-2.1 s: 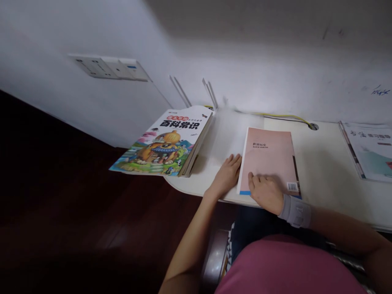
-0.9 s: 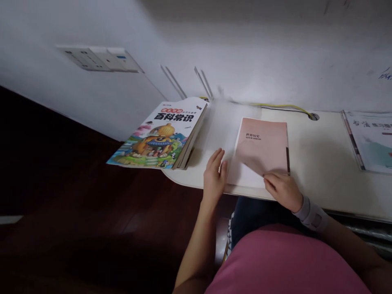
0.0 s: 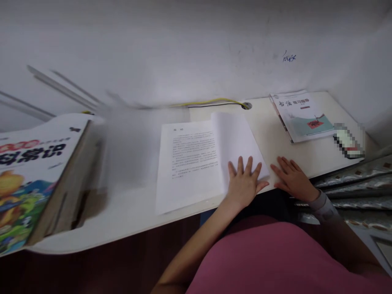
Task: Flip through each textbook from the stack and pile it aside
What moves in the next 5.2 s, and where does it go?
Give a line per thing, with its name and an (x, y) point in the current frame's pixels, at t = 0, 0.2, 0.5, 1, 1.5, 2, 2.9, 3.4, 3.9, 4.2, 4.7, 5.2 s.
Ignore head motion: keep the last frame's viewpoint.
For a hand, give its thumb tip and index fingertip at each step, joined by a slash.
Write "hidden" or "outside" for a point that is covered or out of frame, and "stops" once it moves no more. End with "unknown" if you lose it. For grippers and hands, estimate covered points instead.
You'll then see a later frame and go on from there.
pink world history textbook: (212, 162) (213, 160) (214, 160) (216, 160) (218, 161) (220, 161) (219, 160) (221, 160) stops
clear plastic book cover: (220, 158) (222, 156) (224, 156) (225, 156) (227, 157) (227, 158) (228, 155) (227, 156) (229, 157) (230, 154) stops
left hand: (268, 183)/(262, 164) (272, 185)/(265, 164) (274, 186)/(267, 164) (282, 186)/(274, 163) (285, 192)/(277, 167) (265, 150)/(259, 135) (262, 138)/(257, 125) (255, 131)/(257, 124) (260, 133)/(259, 123) (263, 148)/(255, 132) (268, 172)/(261, 151) (271, 171)/(264, 150)
right hand: (274, 183)/(271, 166) (274, 183)/(272, 165) (276, 181)/(274, 162) (277, 180)/(274, 163) (279, 176)/(277, 159) (277, 176)/(273, 165) (275, 178)/(272, 165) (266, 165)/(266, 149) (266, 167)/(265, 149) (275, 173)/(274, 155) (281, 169)/(281, 154) (281, 169)/(281, 154)

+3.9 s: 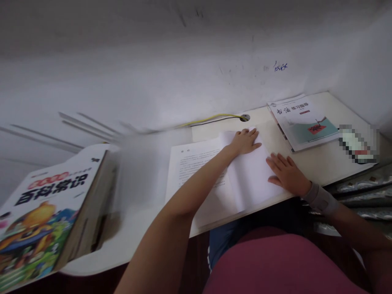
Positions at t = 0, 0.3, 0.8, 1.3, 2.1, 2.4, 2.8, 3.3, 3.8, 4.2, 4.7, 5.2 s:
pink world history textbook: (224, 176) (224, 175) (224, 173) (223, 173) (226, 172) (225, 172) (226, 171) (227, 170) (229, 170) (231, 170) (227, 175) (221, 177)
clear plastic book cover: (228, 174) (228, 173) (228, 170) (228, 171) (229, 171) (228, 171) (228, 171) (229, 169) (228, 169) (227, 171) (216, 177) (216, 177)
left hand: (260, 144)/(259, 133) (264, 160)/(256, 143) (271, 184)/(262, 162) (274, 183)/(266, 162) (277, 183)/(268, 161) (271, 185)/(261, 161) unknown
right hand: (269, 179)/(267, 161) (278, 186)/(276, 166) (285, 180)/(284, 164) (285, 180)/(284, 164) (285, 180)/(284, 164) (286, 178)/(285, 162) (287, 179)/(285, 162) (286, 179)/(285, 161) (286, 180)/(285, 162) (289, 180)/(286, 161) (251, 194)/(247, 179) (243, 197)/(242, 171)

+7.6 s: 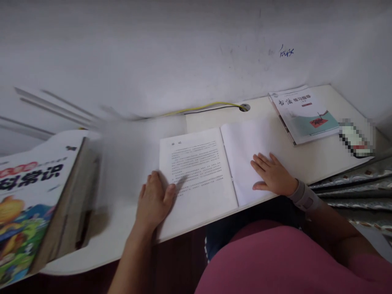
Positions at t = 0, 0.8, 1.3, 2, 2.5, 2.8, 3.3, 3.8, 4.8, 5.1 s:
pink world history textbook: (226, 168) (227, 170) (224, 168) (222, 162) (255, 155) (257, 155) (268, 149) (265, 151) (262, 154) (262, 154)
clear plastic book cover: (218, 169) (218, 169) (215, 173) (188, 161) (191, 161) (192, 174) (200, 173) stops
left hand: (172, 185)/(156, 172) (171, 185)/(161, 172) (159, 195)/(160, 189) (225, 141)/(222, 143) (171, 154)/(167, 136) (166, 178)/(146, 161) (251, 181)/(237, 164) (246, 181)/(241, 168) stops
right hand: (252, 187)/(250, 163) (246, 183)/(241, 169) (233, 204)/(227, 184) (246, 173)/(236, 154) (276, 151)/(267, 149) (281, 157)/(277, 152) (292, 156)/(289, 150) (288, 156)/(280, 144) (301, 170)/(295, 158) (301, 169)/(295, 157)

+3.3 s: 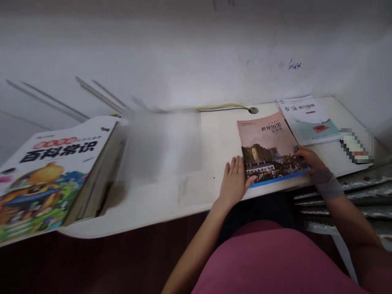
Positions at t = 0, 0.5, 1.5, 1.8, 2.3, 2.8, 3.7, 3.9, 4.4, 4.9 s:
pink world history textbook: (271, 148) (269, 149) (266, 152) (266, 152) (265, 148) (266, 146) (264, 152) (260, 153) (254, 153) (252, 155)
clear plastic book cover: (209, 163) (209, 163) (209, 163) (209, 163) (209, 163) (209, 163) (209, 163) (210, 164) (204, 163) (202, 168)
left hand: (254, 176)/(243, 159) (249, 175)/(245, 164) (246, 174)/(245, 164) (246, 175)/(246, 165) (274, 171)/(275, 180) (272, 170)/(268, 177) (213, 176)/(207, 163) (214, 178)/(209, 167) (208, 176)/(209, 166) (226, 190)/(222, 177)
right hand: (294, 155)/(291, 151) (290, 156)/(283, 145) (301, 169)/(296, 158) (301, 169)/(297, 158) (277, 181)/(275, 162) (271, 179)/(275, 157) (244, 179)/(236, 171) (236, 186)/(228, 179) (228, 193)/(221, 188) (228, 207)/(224, 200)

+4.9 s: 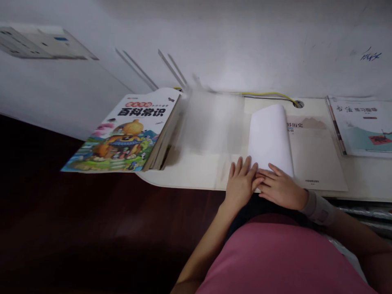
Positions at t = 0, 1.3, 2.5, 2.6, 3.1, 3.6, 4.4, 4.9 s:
left hand: (260, 178)/(256, 164) (287, 186)/(283, 159) (282, 183)/(279, 161) (282, 183)/(279, 162) (282, 188)/(279, 165) (281, 184)/(278, 165) (292, 189)/(274, 166) (303, 191)/(290, 162)
right hand: (260, 193)/(256, 185) (283, 128)/(283, 113) (252, 135)/(245, 123) (251, 132)/(246, 122) (249, 138)/(243, 124) (250, 142)/(243, 130) (281, 140)/(276, 124) (275, 148)/(272, 133)

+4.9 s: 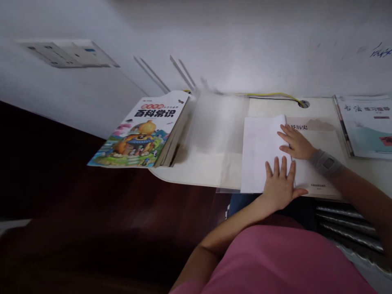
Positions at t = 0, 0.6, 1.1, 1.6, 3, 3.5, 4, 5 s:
pink world history textbook: (291, 155) (291, 154) (289, 155) (286, 155) (283, 154) stops
clear plastic book cover: (239, 155) (239, 155) (239, 155) (239, 155) (239, 155) (239, 155) (239, 155) (253, 155)
left hand: (307, 192)/(294, 162) (303, 193)/(292, 161) (299, 191)/(287, 161) (293, 188)/(281, 160) (295, 180)/(279, 154) (292, 181)/(277, 155) (298, 186)/(285, 159) (240, 168)/(226, 148)
right hand: (279, 148)/(276, 133) (281, 148)/(280, 131) (281, 150)/(279, 131) (280, 150)/(279, 130) (280, 148)/(279, 129) (280, 150)/(278, 132) (279, 145)/(277, 130) (246, 162)/(239, 149)

